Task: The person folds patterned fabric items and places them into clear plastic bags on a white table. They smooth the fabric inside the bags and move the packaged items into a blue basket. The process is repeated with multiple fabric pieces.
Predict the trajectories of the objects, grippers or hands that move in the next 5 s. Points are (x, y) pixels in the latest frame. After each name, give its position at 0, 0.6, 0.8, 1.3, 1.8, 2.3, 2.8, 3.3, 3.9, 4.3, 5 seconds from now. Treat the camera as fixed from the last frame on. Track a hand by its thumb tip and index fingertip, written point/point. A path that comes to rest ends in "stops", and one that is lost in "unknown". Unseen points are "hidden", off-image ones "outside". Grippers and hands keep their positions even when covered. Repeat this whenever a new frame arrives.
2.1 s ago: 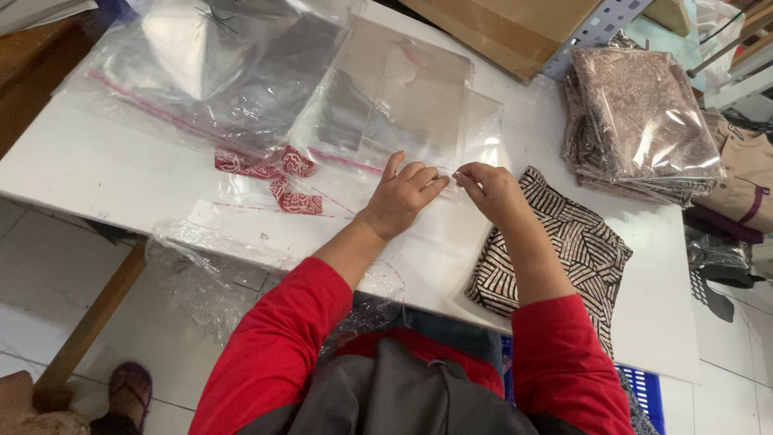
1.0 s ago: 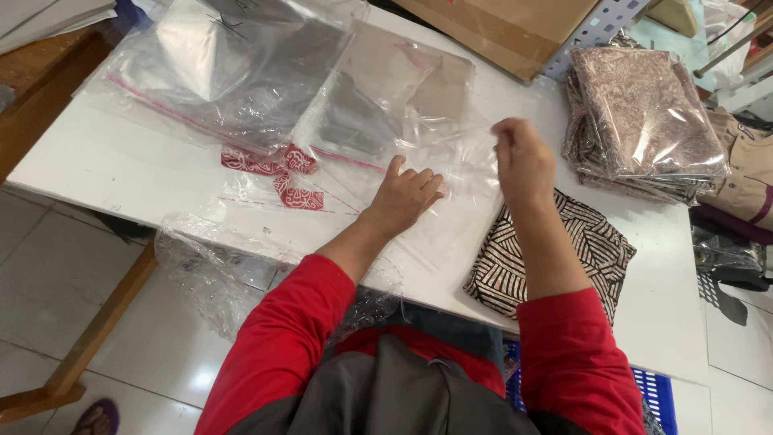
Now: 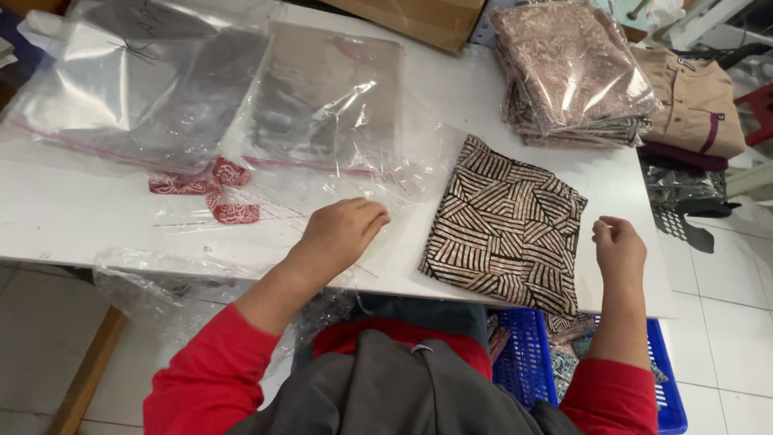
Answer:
black and beige striped fabric: (507, 227) (497, 232) (502, 234) (501, 231) (499, 240) (478, 237) (361, 190) (347, 214) (395, 272) (429, 265) (420, 239)
clear plastic bag: (380, 151) (380, 151) (380, 151) (380, 151) (380, 151) (380, 151) (380, 151) (423, 140) (434, 154) (514, 175) (530, 194)
left hand: (382, 225)/(378, 221) (463, 176)/(449, 176) (460, 172)/(451, 166) (478, 170)/(466, 145) (520, 189)/(501, 190) (483, 180)/(479, 172) (336, 198)/(336, 158) (317, 204)/(321, 162) (422, 201)/(428, 189) (467, 196)/(466, 191) (497, 208)/(495, 195)
right hand: (599, 222)/(602, 223) (549, 215)/(567, 214) (556, 209)/(564, 213) (566, 200)/(563, 204) (529, 188)/(536, 188) (497, 208)/(496, 197) (417, 136)/(418, 127) (418, 135)/(419, 132) (456, 148)/(448, 132) (446, 219)/(439, 205) (504, 261)/(530, 241)

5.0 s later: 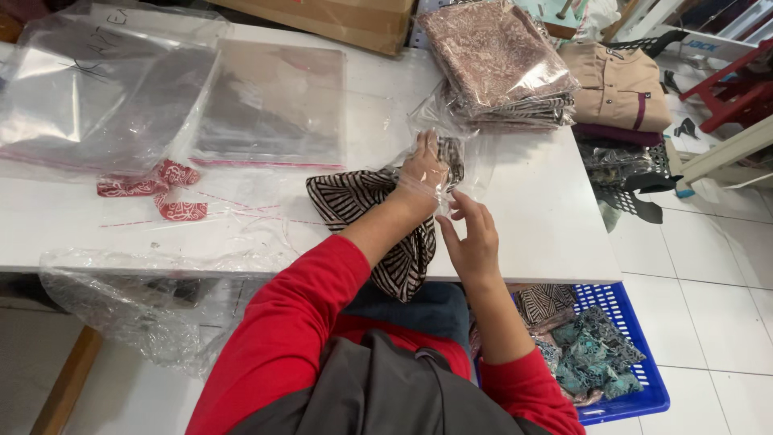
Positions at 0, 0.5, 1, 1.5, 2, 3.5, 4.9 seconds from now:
black and beige striped fabric: (374, 217) (378, 222) (377, 226) (389, 219) (401, 223) (408, 231) (410, 226)
clear plastic bag: (449, 151) (459, 162) (447, 160) (447, 168) (441, 169) (439, 174) (455, 177)
left hand: (441, 180)/(438, 168) (442, 191)/(444, 170) (436, 179)/(431, 158) (451, 229)/(454, 178) (362, 190)/(363, 165) (380, 187)/(384, 179) (402, 210)/(406, 205)
right hand: (439, 218)/(456, 194) (441, 224)/(445, 218) (472, 234)/(478, 222) (437, 242)/(438, 227) (431, 261)/(434, 246) (428, 245)/(439, 221) (409, 250)/(415, 226)

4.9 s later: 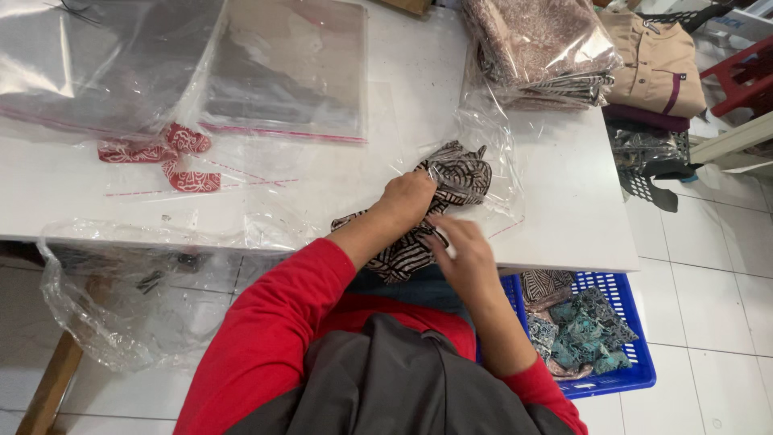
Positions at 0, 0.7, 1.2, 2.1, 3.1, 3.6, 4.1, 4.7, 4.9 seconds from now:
black and beige striped fabric: (429, 211) (442, 217) (456, 178) (462, 193) (441, 225) (439, 215) (432, 208) (438, 211) (442, 217)
clear plastic bag: (481, 163) (482, 137) (483, 129) (512, 141) (512, 161) (503, 164) (499, 152) (495, 166) (494, 169)
left hand: (421, 195)/(426, 189) (444, 193)/(442, 179) (462, 167)/(447, 151) (473, 171)/(469, 164) (478, 206)/(489, 205) (447, 185)/(460, 158) (447, 212)/(454, 191) (478, 238)/(484, 203) (434, 221)/(446, 191)
right hand: (432, 241)/(440, 216) (479, 191)/(482, 182) (456, 207)/(452, 191) (487, 221)/(490, 206) (486, 239)/(493, 225) (493, 229)/(497, 218) (491, 229)/(495, 217) (517, 248)/(519, 232) (515, 247)/(519, 234)

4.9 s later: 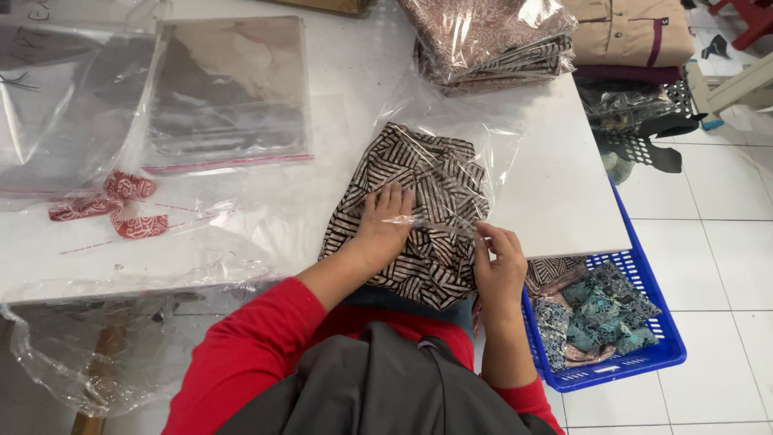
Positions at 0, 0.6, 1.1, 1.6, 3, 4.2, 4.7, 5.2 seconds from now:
black and beige striped fabric: (411, 215) (411, 213) (409, 216) (410, 218) (411, 208) (412, 199) (376, 204) (403, 208)
clear plastic bag: (444, 160) (440, 158) (456, 161) (447, 163) (456, 163) (383, 137) (383, 137) (408, 124)
left hand: (403, 220)/(410, 188) (470, 207)/(484, 183) (456, 236)/(476, 201) (429, 191)/(433, 180) (467, 242)/(466, 203) (377, 187)/(398, 182) (316, 203)/(302, 177) (343, 174)/(341, 168)
right hand: (480, 237)/(482, 223) (481, 238)/(484, 228) (455, 253)/(495, 208) (467, 239)/(471, 227) (474, 244)/(500, 217) (389, 204)/(394, 177) (483, 175)/(497, 164) (482, 176)/(487, 157)

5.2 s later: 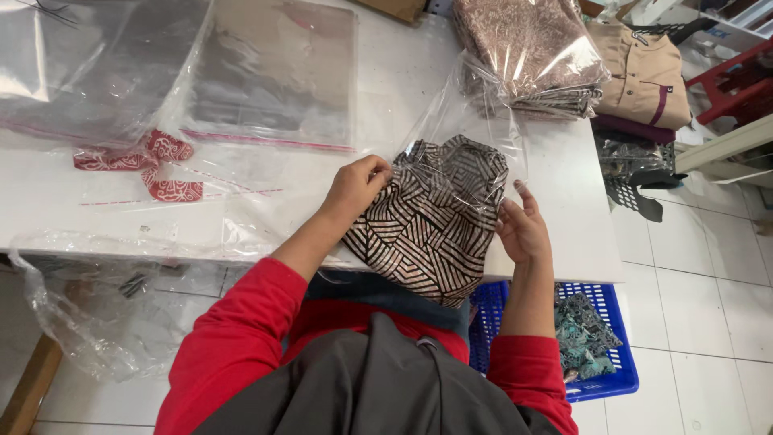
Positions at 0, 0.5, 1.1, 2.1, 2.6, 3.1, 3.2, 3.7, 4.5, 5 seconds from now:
black and beige striped fabric: (432, 220) (439, 209) (443, 198) (438, 187) (433, 189) (447, 195) (450, 202) (451, 218) (463, 219) (473, 229)
clear plastic bag: (465, 143) (475, 131) (472, 130) (499, 127) (487, 134) (482, 139) (486, 141) (475, 166) (486, 172) (498, 178)
left hand: (385, 177)/(382, 171) (379, 172)/(378, 168) (418, 226)/(424, 222) (488, 210)/(492, 180) (475, 203)/(482, 177) (410, 181)/(415, 154) (414, 169)/(417, 158) (408, 202)/(414, 182) (329, 180)/(325, 153) (421, 204)/(420, 196)
right hand: (511, 202)/(515, 184) (508, 177)/(503, 170) (493, 208)/(515, 191) (489, 220)/(495, 206) (487, 224)/(492, 219) (501, 224)/(509, 222) (496, 228)/(509, 216) (503, 243)/(519, 228) (525, 256)/(535, 246) (533, 265)/(541, 264)

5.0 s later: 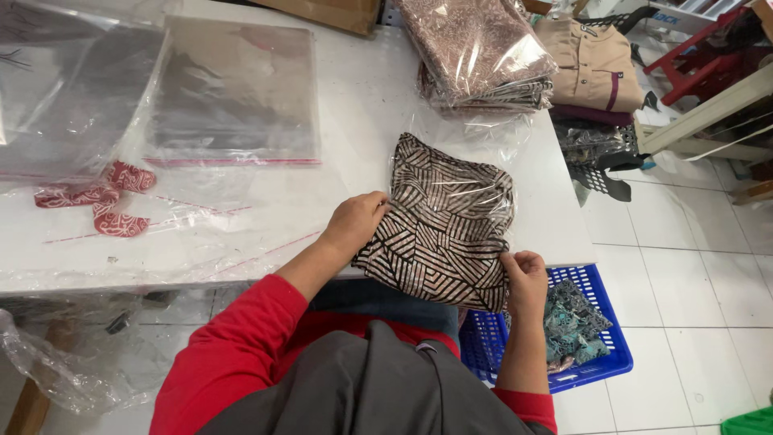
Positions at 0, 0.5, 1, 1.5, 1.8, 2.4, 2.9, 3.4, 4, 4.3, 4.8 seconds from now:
black and beige striped fabric: (443, 224) (449, 224) (454, 222) (565, 188) (583, 217) (563, 197) (562, 207) (524, 182) (450, 188) (456, 194) (506, 179)
clear plastic bag: (459, 172) (464, 179) (467, 177) (551, 193) (601, 192) (554, 206) (560, 221) (523, 195) (445, 198) (453, 202) (507, 173)
left hand: (388, 204)/(386, 197) (383, 223)/(383, 216) (394, 216)/(391, 212) (463, 83)/(467, 79) (486, 75)/(487, 74) (464, 88)/(474, 76) (465, 96)/(470, 78) (407, 103)/(413, 86) (385, 182)/(381, 154) (387, 192)/(384, 161) (441, 241)/(450, 231)
right hand: (508, 251)/(516, 250) (510, 260)/(512, 260) (524, 260)/(520, 261) (692, 196)/(680, 188) (746, 202)/(719, 198) (728, 217)/(716, 210) outside/(759, 238) outside (515, 199)/(524, 199) (514, 209)/(539, 201) (572, 94)/(582, 59)

